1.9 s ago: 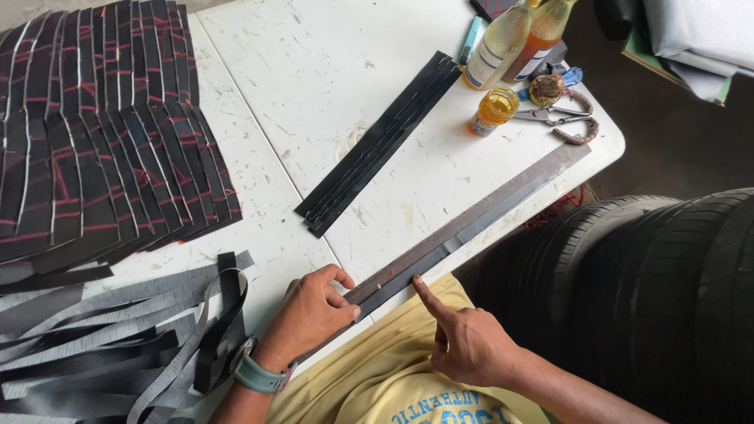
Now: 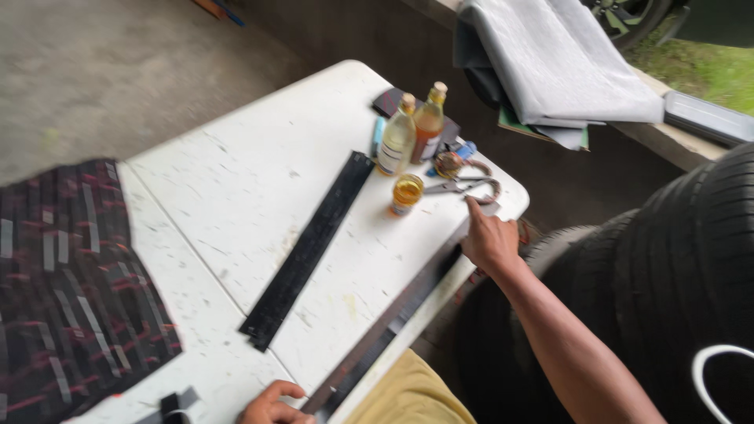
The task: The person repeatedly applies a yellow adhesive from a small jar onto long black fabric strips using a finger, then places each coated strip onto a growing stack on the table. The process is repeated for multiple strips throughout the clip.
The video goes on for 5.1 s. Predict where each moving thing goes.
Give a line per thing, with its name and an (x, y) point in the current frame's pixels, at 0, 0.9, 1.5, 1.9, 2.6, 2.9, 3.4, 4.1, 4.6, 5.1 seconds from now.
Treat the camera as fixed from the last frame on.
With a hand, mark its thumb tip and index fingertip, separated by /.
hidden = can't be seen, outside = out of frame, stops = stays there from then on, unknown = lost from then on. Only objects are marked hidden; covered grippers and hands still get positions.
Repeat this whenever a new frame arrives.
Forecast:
long black fabric strip: (401, 320) (303, 277) (308, 248) (309, 245) (310, 237) stops
long black fabric strip: outside outside outside outside outside outside outside (302, 370) (388, 298) (443, 291)
left hand: (308, 412)/(295, 393) (212, 380)/(196, 368) (242, 323)/(222, 314) (241, 308)/(221, 301) (213, 321)/(196, 310) outside/(129, 412) (179, 423)/(171, 419) outside (292, 394)/(289, 397) (447, 308)/(432, 271)
right hand: (467, 237)/(469, 196) (380, 144)/(372, 94) (361, 137)/(342, 123) (359, 138)/(342, 128) (325, 126)/(308, 97) (317, 233)/(294, 193) outside/(222, 324) (386, 311)/(374, 259) (476, 223)/(481, 198) (489, 243)/(485, 192)

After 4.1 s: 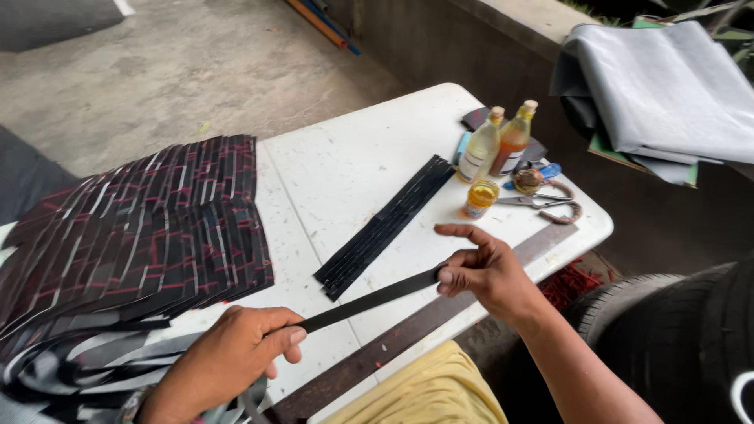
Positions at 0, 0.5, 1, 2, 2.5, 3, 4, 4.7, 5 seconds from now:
long black fabric strip: (365, 303) (445, 283) (501, 270) (460, 317) (461, 317) (462, 317) (472, 301) (469, 298) (462, 294)
left hand: (293, 332)/(294, 338) (344, 352)/(340, 355) (501, 284)/(491, 251) (384, 375)/(372, 364) unknown
right hand: (444, 270)/(439, 229) (544, 226)/(553, 205) (552, 233)/(555, 187) (552, 212)/(542, 176) (515, 199)/(484, 197) (561, 235)/(551, 185) (551, 303)/(553, 254) (509, 343)/(500, 281) (483, 367)/(472, 300)

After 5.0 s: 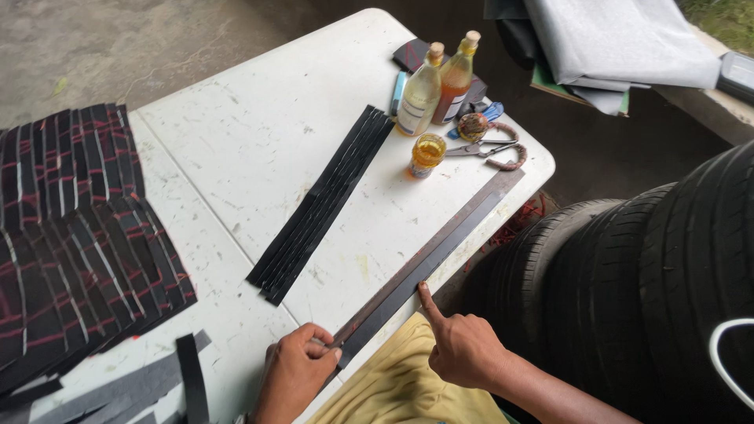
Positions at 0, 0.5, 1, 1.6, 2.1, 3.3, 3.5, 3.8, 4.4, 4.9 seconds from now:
long black fabric strip: (419, 273) (414, 275) (415, 274) (420, 271) (427, 269) (419, 278) (393, 241) (306, 220) (313, 181) (305, 176)
left hand: (338, 352)/(328, 347) (335, 352)/(325, 344) (332, 355)/(324, 345) (335, 351)/(324, 346) (337, 352)/(330, 348) (337, 359)/(330, 345) (304, 356)/(293, 353) (230, 329)/(208, 322) (250, 254)/(231, 247) (240, 250)/(221, 241)
right hand: (447, 350)/(431, 279) (412, 378)/(387, 318) (382, 405)/(354, 355) (477, 292)/(467, 244) (490, 260)/(481, 222) (504, 192)/(514, 154) (491, 143)/(510, 98) (366, 99)/(362, 66) (371, 92)/(366, 71) (368, 89)/(359, 74)

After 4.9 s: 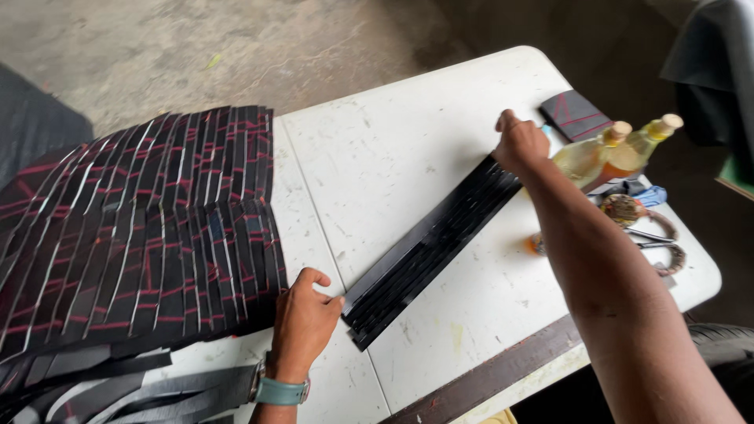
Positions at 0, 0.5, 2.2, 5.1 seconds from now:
long black fabric strip: hidden hidden (486, 406) (552, 374)
left hand: (338, 300)/(322, 285) (329, 308)/(315, 292) outside unknown
right hand: (504, 146)/(498, 127) (504, 141)/(498, 88) (629, 372)/(645, 300) (688, 376)/(690, 319)

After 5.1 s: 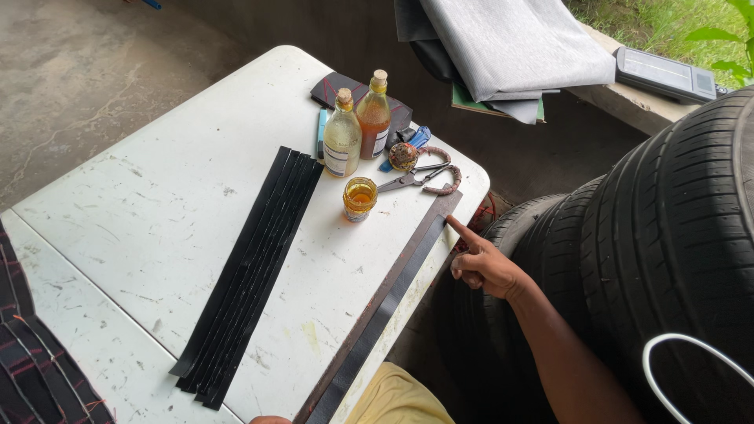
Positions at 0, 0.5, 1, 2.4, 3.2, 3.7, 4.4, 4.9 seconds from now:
long black fabric strip: (383, 316) (378, 316) (373, 320) (355, 326) (365, 323) (350, 328) (212, 267) (214, 253)
right hand: (457, 264)/(451, 221) (445, 302)/(437, 243) (420, 356)/(406, 281) outside (429, 222)/(429, 175) (397, 209)/(400, 154) (259, 145)/(250, 117) (259, 142)/(250, 121)

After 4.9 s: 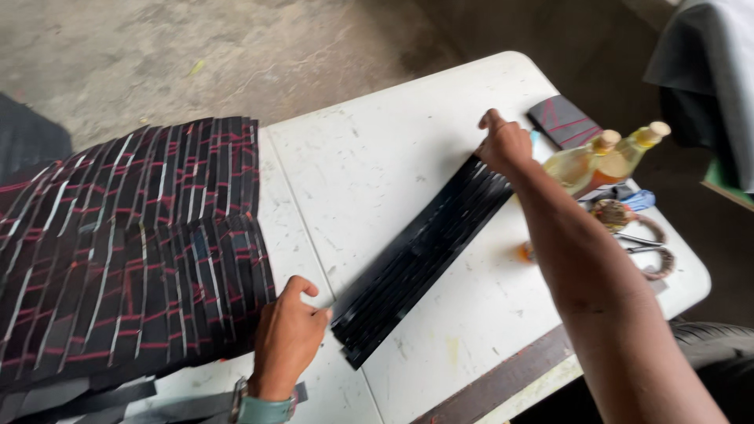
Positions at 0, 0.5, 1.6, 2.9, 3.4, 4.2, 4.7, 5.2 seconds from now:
long black fabric strip: hidden hidden outside (504, 371) (512, 378) (529, 393) (507, 372) (522, 387)
left hand: (328, 310)/(313, 292) (324, 309)/(308, 293) outside (404, 420)/(394, 410) unknown
right hand: (480, 148)/(482, 125) (489, 144)/(482, 112) outside (675, 311)/(683, 264) (622, 272)/(566, 251) (695, 398)/(702, 314) (700, 394)/(716, 328) (680, 403)/(674, 336)

